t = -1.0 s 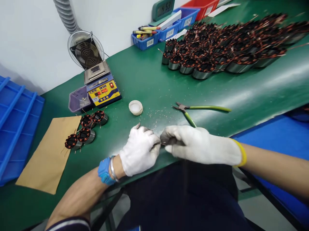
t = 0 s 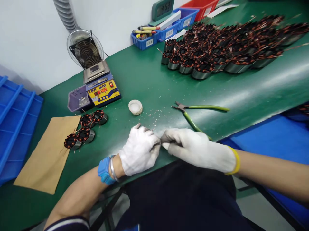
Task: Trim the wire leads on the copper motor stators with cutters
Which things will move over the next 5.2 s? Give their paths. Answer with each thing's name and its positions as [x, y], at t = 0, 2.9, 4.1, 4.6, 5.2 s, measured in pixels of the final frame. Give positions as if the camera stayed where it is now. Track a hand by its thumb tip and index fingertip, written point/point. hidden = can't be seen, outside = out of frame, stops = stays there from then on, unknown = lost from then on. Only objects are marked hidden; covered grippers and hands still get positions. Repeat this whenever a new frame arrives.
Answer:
green-handled cutters: [191, 112] hidden [173, 150] stops
copper-wound motor stator: [152, 148] [145, 138] stops
left hand: [157, 144]/[157, 148] [146, 134]/[148, 138] stops

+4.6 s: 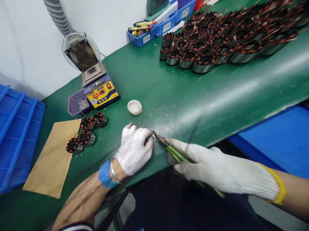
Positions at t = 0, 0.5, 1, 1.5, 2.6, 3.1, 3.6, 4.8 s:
green-handled cutters: [175, 153] [175, 152] [178, 147] [174, 149] hidden [163, 141] [169, 134] hidden
copper-wound motor stator: [146, 140] [146, 140] [147, 150] [147, 150] [141, 150] [141, 150] [141, 148] [122, 133]
left hand: [148, 136]/[151, 140] [147, 136]/[150, 140] [151, 148]/[154, 150] [150, 149]/[152, 151] [140, 132]/[144, 134] [140, 131]/[144, 134] [133, 160]/[148, 150] [128, 137]/[122, 131]
right hand: [175, 166]/[158, 144] [173, 163]/[161, 151] [178, 163]/[160, 146] [176, 163]/[160, 149] unknown

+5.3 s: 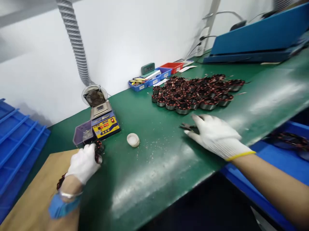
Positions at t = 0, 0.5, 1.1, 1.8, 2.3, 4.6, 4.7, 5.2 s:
copper-wound motor stator: [98, 153] [94, 160] stops
copper-wound motor stator: [183, 108] [174, 121] [152, 172] [152, 174] [150, 171] [151, 178] [151, 177] [150, 187]
left hand: [99, 158]/[98, 151] [170, 198]/[148, 160] [149, 169]/[151, 152] [157, 183]/[155, 178] [152, 172]/[153, 176] [153, 179]/[154, 184] [153, 179]/[154, 184] [158, 198]/[148, 179]
right hand: [186, 127]/[189, 117] [173, 130]/[168, 120] [174, 180]/[168, 151] [157, 173]/[155, 170] [158, 173]/[156, 171] [162, 177]/[164, 180] [158, 172]/[163, 182] [160, 183]/[168, 189]

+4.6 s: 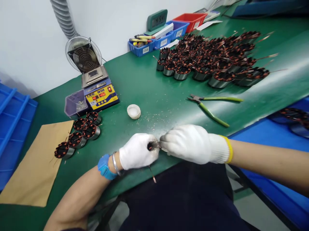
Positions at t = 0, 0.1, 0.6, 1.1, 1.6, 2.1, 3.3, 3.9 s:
copper-wound motor stator: [152, 146] [152, 146] [150, 154] [148, 158] [147, 167] [144, 143] [152, 147] [151, 144]
left hand: [154, 148]/[155, 152] [155, 148]/[155, 152] [159, 163]/[150, 148] [151, 167]/[144, 156] [152, 179]/[148, 171] [151, 145]/[138, 143] [153, 144]/[156, 145] [151, 142]/[153, 145]
right hand: [164, 146]/[165, 149] [162, 142]/[164, 150] [163, 151]/[169, 156] [169, 152]/[163, 144] [167, 161]/[167, 166] [162, 165]/[157, 148] [160, 145]/[159, 144] [165, 146]/[159, 143]

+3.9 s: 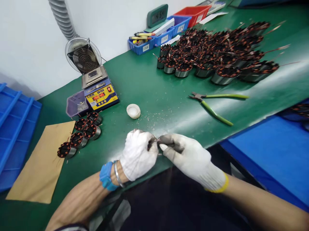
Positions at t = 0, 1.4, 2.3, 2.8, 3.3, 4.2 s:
left hand: [151, 142]/[153, 145] [153, 144]/[155, 149] [154, 145]/[155, 150] [154, 145]/[156, 150] [155, 146]/[155, 151] [150, 143]/[152, 139]
right hand: [164, 146]/[159, 143] [164, 144]/[159, 142] [162, 144]/[161, 150] [163, 145]/[160, 149] unknown

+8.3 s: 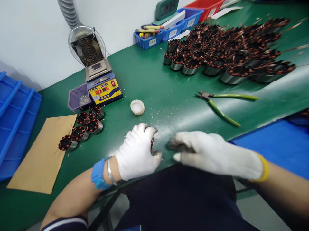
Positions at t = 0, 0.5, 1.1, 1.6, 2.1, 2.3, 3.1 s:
left hand: [154, 147]/[154, 134] [155, 146]/[159, 146] [157, 142]/[160, 145] [158, 143]/[159, 146] [158, 143]/[160, 147] [159, 143]/[160, 147] [159, 145]/[159, 150]
right hand: [176, 152]/[174, 148] [164, 145]/[162, 146] [169, 145]/[166, 147] [165, 142]/[166, 149] [164, 142]/[166, 147] [169, 144]/[161, 144] [165, 144]/[165, 148]

